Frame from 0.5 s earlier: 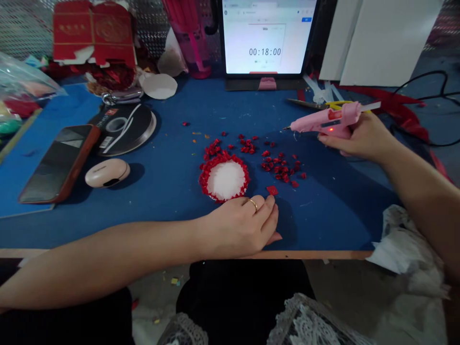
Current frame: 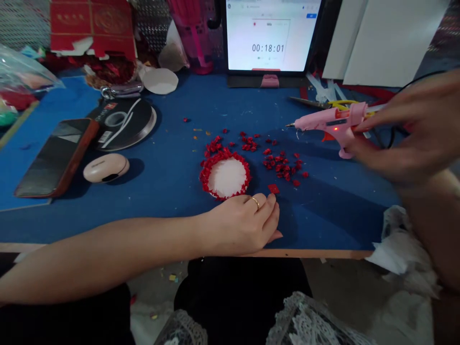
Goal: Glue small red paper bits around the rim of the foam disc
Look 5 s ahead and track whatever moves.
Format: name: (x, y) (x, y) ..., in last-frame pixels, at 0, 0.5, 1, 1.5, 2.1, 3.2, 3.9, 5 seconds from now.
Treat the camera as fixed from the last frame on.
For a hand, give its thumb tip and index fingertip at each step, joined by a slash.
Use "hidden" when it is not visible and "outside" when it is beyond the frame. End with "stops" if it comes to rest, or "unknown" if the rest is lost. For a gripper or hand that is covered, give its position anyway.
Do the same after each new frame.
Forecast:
left hand: (283, 233)/(277, 206) (285, 233)/(277, 206) (274, 210)/(266, 206) (275, 198)/(272, 200) (275, 200)/(274, 201) (274, 202)/(275, 201) (274, 205)/(273, 205) (270, 196)/(275, 201)

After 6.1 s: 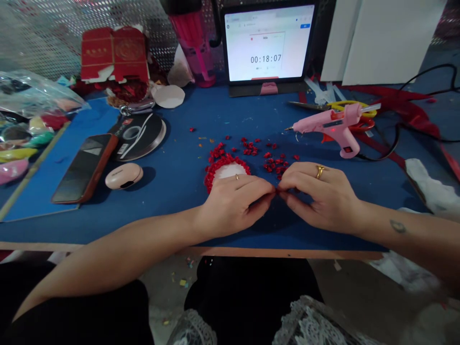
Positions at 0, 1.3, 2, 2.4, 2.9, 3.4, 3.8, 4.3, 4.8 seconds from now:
left hand: (271, 191)/(273, 194) (269, 193)/(270, 198) (270, 193)/(273, 195) (270, 191)/(272, 195) (270, 197)/(271, 203) (270, 200)/(273, 205) (270, 201)/(272, 209) (272, 196)/(276, 197) (271, 200)/(272, 208)
right hand: (286, 191)/(281, 195) (284, 192)/(281, 198) (284, 190)/(282, 194) (280, 191)/(283, 191) (283, 197)/(280, 201) (283, 199)/(282, 203) (283, 202)/(282, 208) (285, 193)/(285, 199) (284, 201)/(284, 210)

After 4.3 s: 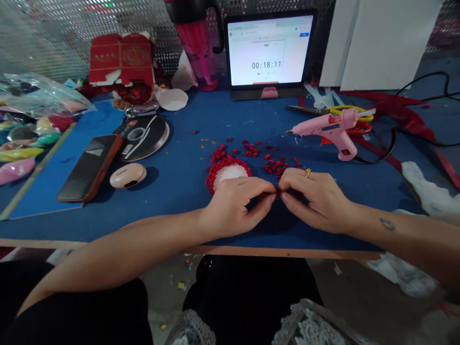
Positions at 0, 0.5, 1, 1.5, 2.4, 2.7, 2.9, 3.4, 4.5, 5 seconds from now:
white foam disc with red rim: (230, 174) (230, 174) (230, 174) (230, 174) (230, 174) (248, 190) (264, 200) (265, 197) (254, 188) (253, 189)
small red paper bit: (278, 192) (277, 197) (287, 182) hidden hidden hidden hidden hidden hidden hidden
left hand: (272, 195)/(275, 197) (271, 200)/(272, 207) (269, 196)/(272, 198) (250, 165)/(256, 173) (220, 155)/(213, 161) (236, 170)/(230, 173) (240, 179)/(236, 181) (261, 234)/(284, 168) (258, 181)/(260, 164) (242, 157)/(244, 163)
right hand: (284, 193)/(285, 199) (283, 201)/(284, 209) (290, 183)/(292, 190) (299, 149)/(288, 149) (302, 152)/(293, 156) (299, 154)/(292, 157) (299, 156)/(292, 159) (296, 168)/(303, 170) (298, 165)/(301, 168) (304, 157)/(299, 156)

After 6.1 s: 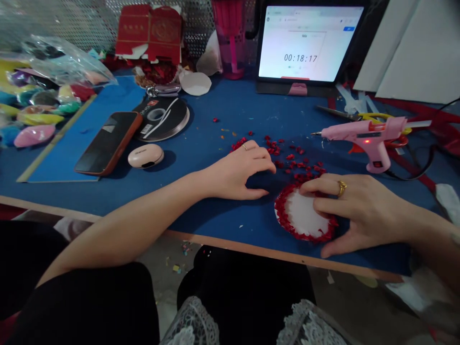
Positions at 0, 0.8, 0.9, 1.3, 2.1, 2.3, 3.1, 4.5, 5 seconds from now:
white foam disc with red rim: (306, 212) (289, 207) (287, 207) (287, 207) (273, 136) (288, 179) (287, 193) (292, 197) (295, 200)
left hand: (267, 191)/(274, 177) (258, 209)/(301, 177) (258, 215)/(304, 175) (270, 238)/(309, 177) (260, 162)/(279, 120) (283, 214)/(296, 141) (278, 219)/(304, 159) (278, 228)/(304, 167) (287, 205)/(286, 166)
right hand: (316, 245)/(324, 216) (313, 220)/(295, 188) (315, 216)/(296, 181) (318, 208)/(299, 184) (309, 220)/(287, 198) (312, 193)/(298, 171) (318, 183)/(302, 169) (320, 182)/(303, 172) (328, 164)/(326, 168)

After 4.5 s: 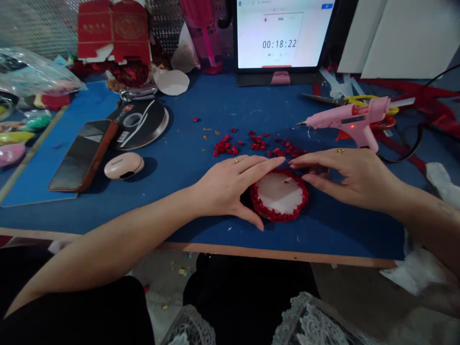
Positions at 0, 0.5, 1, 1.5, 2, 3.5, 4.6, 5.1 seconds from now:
small red paper bit: hidden hidden hidden hidden (269, 146) (302, 171) (302, 174) (279, 163)
left hand: (268, 227)/(287, 161) (272, 204)/(270, 162) (233, 126)/(235, 122) (225, 174)/(224, 171) (259, 150)/(262, 153) (301, 177)/(297, 175) (295, 176)/(296, 178) (276, 162)/(280, 164)
right hand: (306, 175)/(289, 166) (314, 155)/(313, 159) (336, 141)/(325, 126) (332, 147)/(315, 137) (321, 178)/(336, 179) (302, 178)/(307, 173) (304, 177)/(310, 182) (328, 192)/(340, 194)

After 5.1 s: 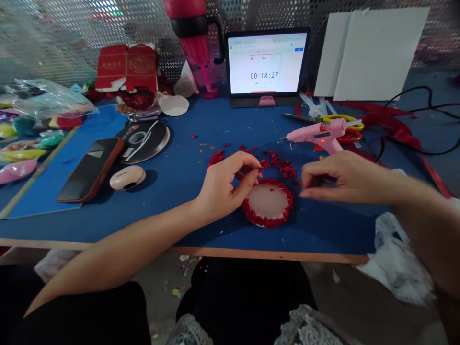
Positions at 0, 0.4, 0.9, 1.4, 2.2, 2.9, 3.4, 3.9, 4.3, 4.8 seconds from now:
pink hot glue gun: (324, 135) (326, 134) (329, 132) (320, 149) (313, 152) (320, 140) stops
small red paper bit: (260, 172) (251, 164) (249, 167) (253, 170) (255, 172) (255, 170) (257, 179) (260, 184) stops
left hand: (257, 171)/(261, 172) (248, 167)/(249, 168) (246, 168)/(247, 170) (246, 172)/(250, 174) (248, 175)/(252, 176) (248, 172)/(253, 175) (247, 183)/(252, 189) (254, 188)/(250, 198) (254, 196)/(253, 204) (255, 198)/(258, 205)

